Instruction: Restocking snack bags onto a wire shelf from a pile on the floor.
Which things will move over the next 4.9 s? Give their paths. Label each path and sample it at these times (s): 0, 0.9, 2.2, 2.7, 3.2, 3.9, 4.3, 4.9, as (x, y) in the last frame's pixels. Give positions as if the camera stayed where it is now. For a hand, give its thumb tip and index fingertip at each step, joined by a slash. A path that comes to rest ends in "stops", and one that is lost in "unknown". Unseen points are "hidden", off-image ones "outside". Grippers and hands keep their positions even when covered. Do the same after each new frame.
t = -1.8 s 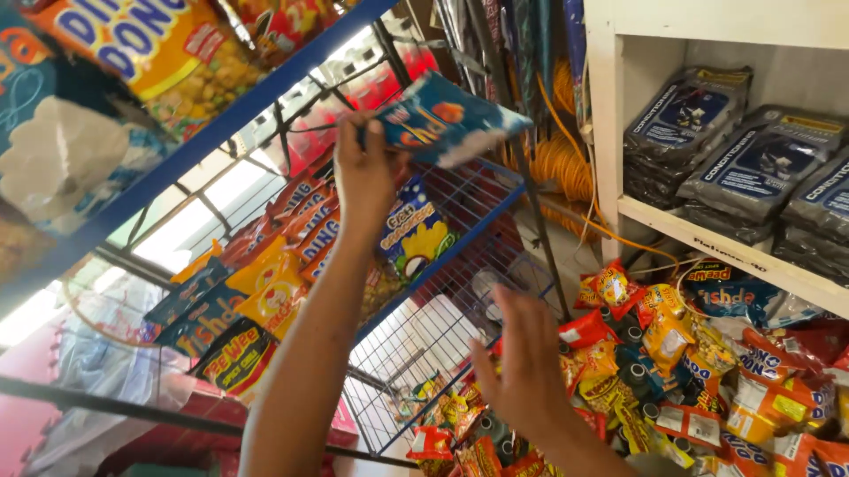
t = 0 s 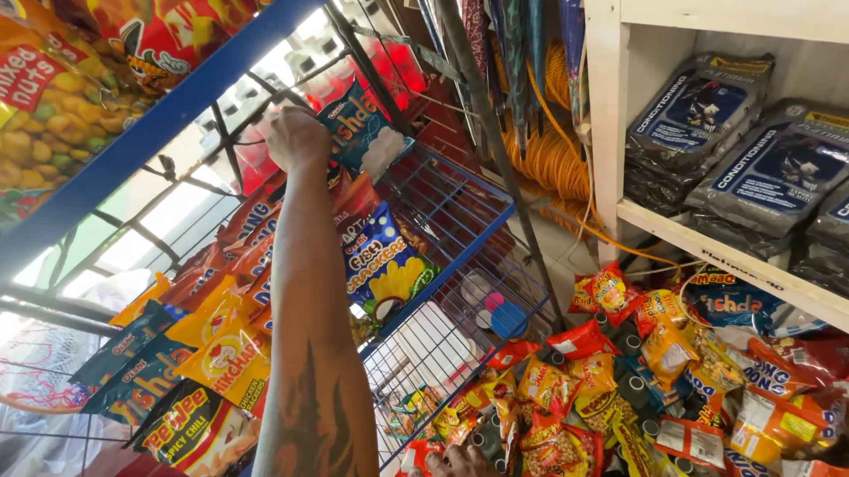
teal Fishda snack bag: (361, 133) (387, 138) stops
teal Fishda snack bag: (730, 299) (730, 299) (730, 299) (747, 297) (730, 298) outside outside outside
left hand: (301, 122)/(311, 121) (468, 281)/(474, 243) outside unknown
right hand: outside/(423, 462) (463, 472)/(455, 430) (735, 373)/(736, 365) (745, 341)/(741, 322) (732, 368)/(732, 329) (502, 427)/(497, 420) outside (441, 426)/(468, 396)

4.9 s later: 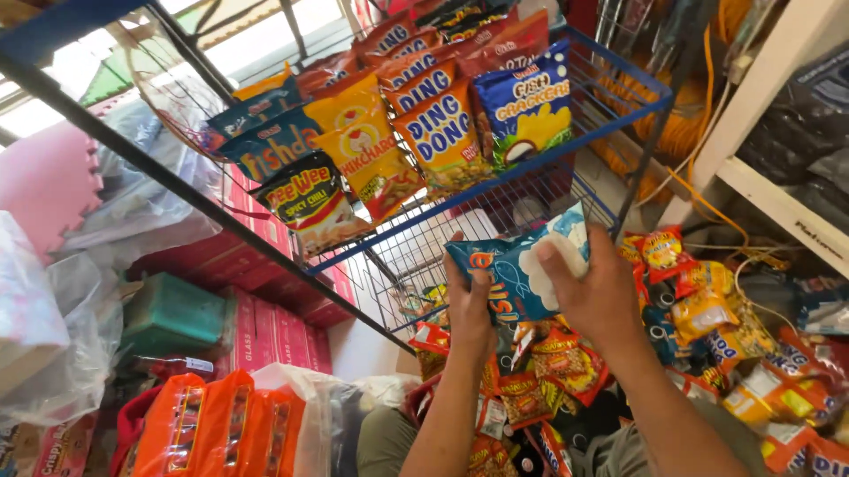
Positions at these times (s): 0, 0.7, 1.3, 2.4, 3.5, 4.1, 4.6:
teal Fishda snack bag: (520, 272) (526, 283) (522, 286) (525, 288) (507, 302) (543, 267) (556, 163)
left hand: (481, 267)/(468, 241) (495, 286)/(491, 247) (483, 279)/(490, 276) (468, 282)/(488, 276) (453, 285)/(484, 283) (496, 283)/(500, 281) (505, 160)/(494, 152)
right hand: (540, 249)/(561, 240) (531, 275)/(550, 260) (534, 274)/(541, 256) (561, 248)/(573, 260) (537, 265)/(561, 293) (625, 214)/(620, 250) (629, 221)/(621, 205)

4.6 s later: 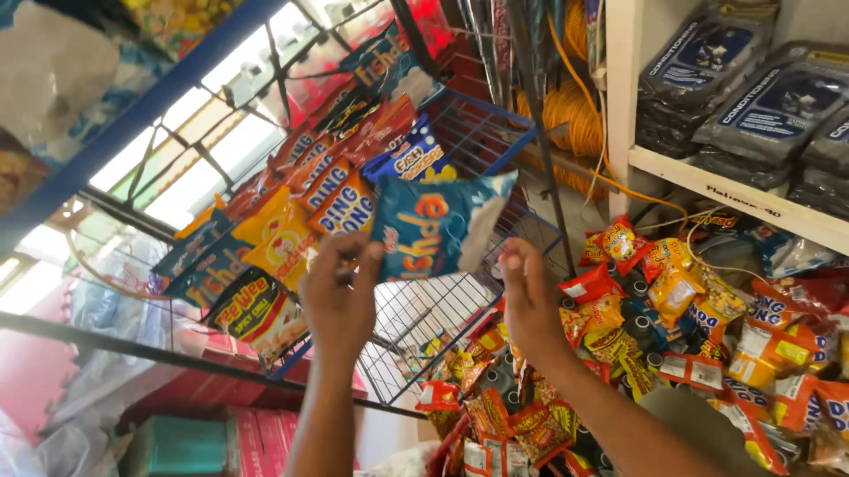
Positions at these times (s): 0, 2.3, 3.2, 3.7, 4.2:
teal Fishda snack bag: (440, 225) (400, 65) (436, 76) stops
teal Fishda snack bag: (796, 252) (796, 252) (796, 252) (796, 252) (793, 271)
left hand: (377, 247)/(367, 243) (359, 56)/(364, 32) (529, 439)/(524, 414) outside outside

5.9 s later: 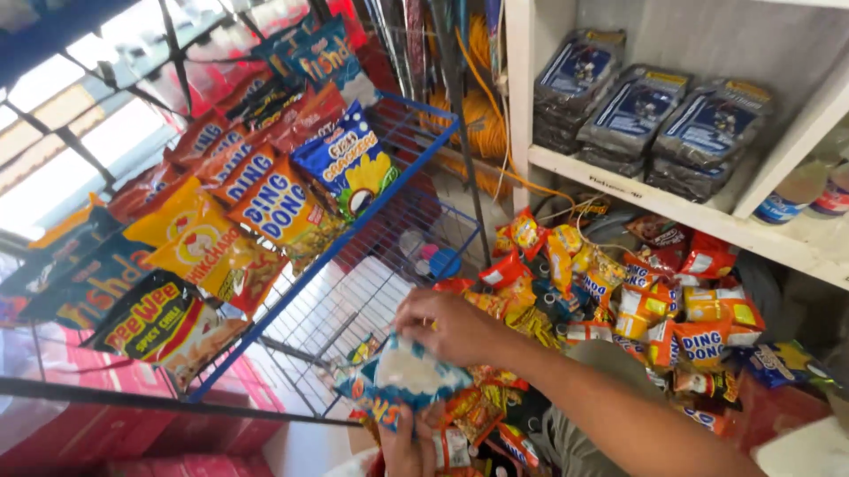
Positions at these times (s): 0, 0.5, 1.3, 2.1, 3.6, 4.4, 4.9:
teal Fishda snack bag: (401, 376) (404, 345) (316, 401) (324, 378) (348, 380) (335, 397) (322, 403)
left hand: (402, 409)/(393, 383) (416, 384)/(411, 374) (374, 393)/(393, 379) (384, 381)/(382, 366) (410, 383)/(406, 366) (428, 387)/(404, 369) (444, 392)/(424, 376)
right hand: (406, 336)/(403, 333) (422, 302)/(431, 305) (413, 307)/(420, 303) (435, 275)/(440, 287) (416, 311)/(415, 309) (401, 338)/(410, 330) (408, 310)/(429, 315)

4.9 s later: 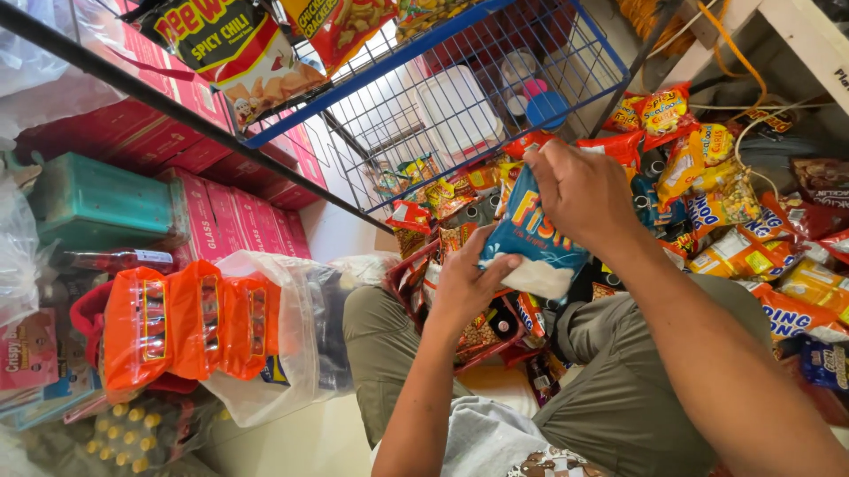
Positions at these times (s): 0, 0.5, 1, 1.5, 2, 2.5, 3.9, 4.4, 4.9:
teal Fishda snack bag: (536, 241) (546, 249) (508, 255) (518, 269) (518, 269) (470, 139) outside outside outside
left hand: (519, 259)/(500, 233) (536, 270)/(510, 223) (503, 230)/(500, 230) (497, 230)/(496, 234) (496, 238)/(490, 236) (420, 143)/(420, 147) outside outside outside
right hand: (527, 154)/(547, 171) (526, 185)/(547, 194) (489, 214)/(506, 202) (486, 214)/(508, 226) (483, 220)/(514, 224) (608, 158)/(629, 139) unknown

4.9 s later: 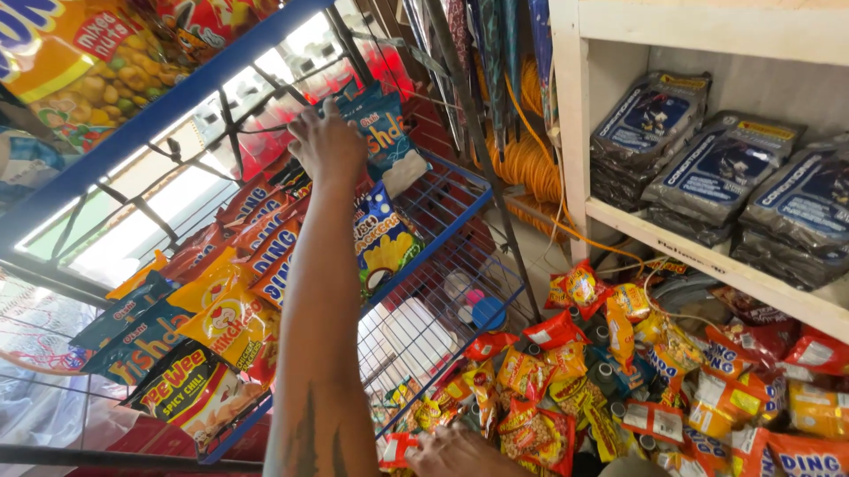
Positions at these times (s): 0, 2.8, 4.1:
teal Fishda snack bag: (617, 374) (618, 349) (408, 431)
left hand: (351, 132)/(328, 107) (614, 377)/(612, 369) (406, 455)/(412, 446)

